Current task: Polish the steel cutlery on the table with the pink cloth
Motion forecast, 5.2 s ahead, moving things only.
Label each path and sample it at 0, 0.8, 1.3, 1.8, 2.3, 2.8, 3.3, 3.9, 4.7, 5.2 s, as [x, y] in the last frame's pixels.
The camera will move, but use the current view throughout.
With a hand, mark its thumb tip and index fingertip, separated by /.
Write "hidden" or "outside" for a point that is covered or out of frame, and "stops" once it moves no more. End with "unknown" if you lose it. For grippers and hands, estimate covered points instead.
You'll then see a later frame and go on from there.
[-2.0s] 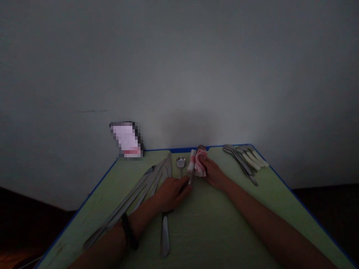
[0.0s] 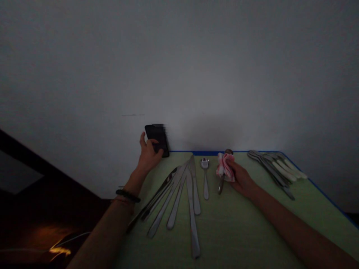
pink and white cloth: [225, 167] [226, 165] [229, 160] [232, 159] [228, 163] [228, 165] [227, 163] [227, 165] stops
left hand: [162, 150]/[158, 143] [190, 161]/[188, 162] [218, 183]/[217, 186] [216, 178]/[210, 190] [220, 186]/[213, 192] [220, 188]/[213, 193] stops
right hand: [225, 159]/[223, 159] [228, 158]/[223, 158] [234, 155]/[231, 155] [244, 152]/[237, 152] [228, 160]/[225, 160] [226, 164]/[226, 163] [230, 157]/[225, 158] [226, 162]/[222, 162] [224, 166]/[223, 162] [225, 166]/[224, 163]

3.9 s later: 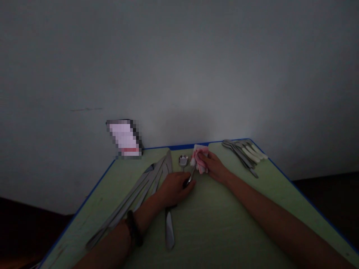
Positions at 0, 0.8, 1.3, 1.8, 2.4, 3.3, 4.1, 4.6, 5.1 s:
right hand: [199, 155]/[196, 155] [198, 159]/[197, 155] [198, 159]/[198, 156] [198, 159]/[197, 156] [198, 159]/[196, 156] [206, 151]/[201, 153] [209, 145]/[200, 154] [203, 149]/[195, 156] [198, 156]/[196, 157]

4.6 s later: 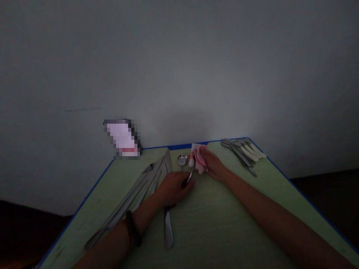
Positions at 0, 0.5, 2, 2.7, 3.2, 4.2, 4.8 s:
left hand: [193, 182]/[187, 186] [193, 183]/[187, 187] [193, 183]/[187, 187] [193, 181]/[188, 186] [191, 177]/[193, 165] [190, 179]/[194, 161] [191, 178]/[193, 160]
right hand: [201, 148]/[194, 155] [196, 154]/[195, 155] [197, 154]/[194, 156] [198, 153]/[195, 155] [198, 158]/[196, 154] [197, 157]/[196, 154] [201, 150]/[197, 151]

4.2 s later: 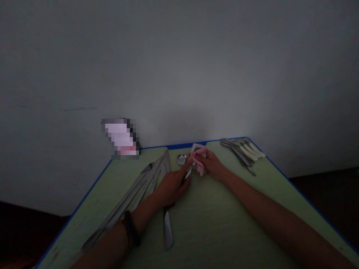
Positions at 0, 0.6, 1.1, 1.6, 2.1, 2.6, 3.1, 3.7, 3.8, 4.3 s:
left hand: [189, 179]/[193, 161] [190, 178]/[192, 160] [193, 179]/[188, 184] [193, 179]/[188, 184] [187, 171]/[186, 178] [190, 174]/[187, 180] [191, 176]/[188, 181] [193, 178]/[188, 182] stops
right hand: [196, 156]/[195, 154] [200, 149]/[196, 150] [196, 153]/[195, 153] [206, 145]/[195, 151] [200, 151]/[198, 150] [207, 144]/[197, 150] stops

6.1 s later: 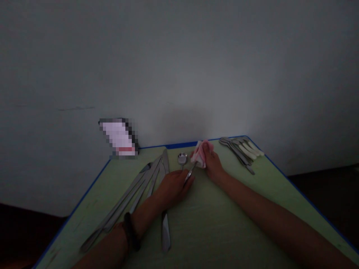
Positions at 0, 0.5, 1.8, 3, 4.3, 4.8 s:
pink and white cloth: [201, 153] [198, 155] [196, 159] [193, 176] [194, 179] [193, 182]
steel spoon: [194, 166] [192, 165] [196, 157] [179, 166] [175, 168] [190, 178]
left hand: [193, 180]/[189, 182] [192, 179]/[190, 181] [192, 178]/[188, 182] [168, 157]/[171, 163] [164, 153]/[167, 156] [182, 165]/[182, 168]
right hand: [205, 146]/[196, 152] [205, 147]/[195, 152] [198, 151]/[191, 158] [186, 175]/[188, 180] [186, 178]/[187, 182] [182, 180]/[190, 185]

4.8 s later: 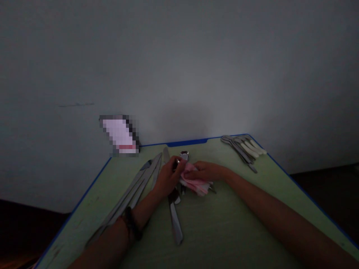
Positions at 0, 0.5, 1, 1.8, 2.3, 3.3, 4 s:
pink and white cloth: [196, 179] [196, 174] [195, 173] [197, 174] [197, 170] [203, 151] [198, 154]
steel spoon: [192, 175] [181, 165] [175, 163] [192, 169] [174, 159] [177, 155] [187, 163]
left hand: [185, 162]/[184, 165] [169, 154]/[173, 154] [165, 150]/[163, 147] [186, 165]/[185, 158] [160, 149]/[163, 147] [180, 163]/[181, 176] [190, 172]/[186, 185]
right hand: [185, 177]/[192, 182] [187, 172]/[192, 179] [187, 171]/[191, 179] [188, 172]/[192, 178] [191, 165]/[192, 174] [206, 140]/[195, 145] [200, 143]/[193, 148]

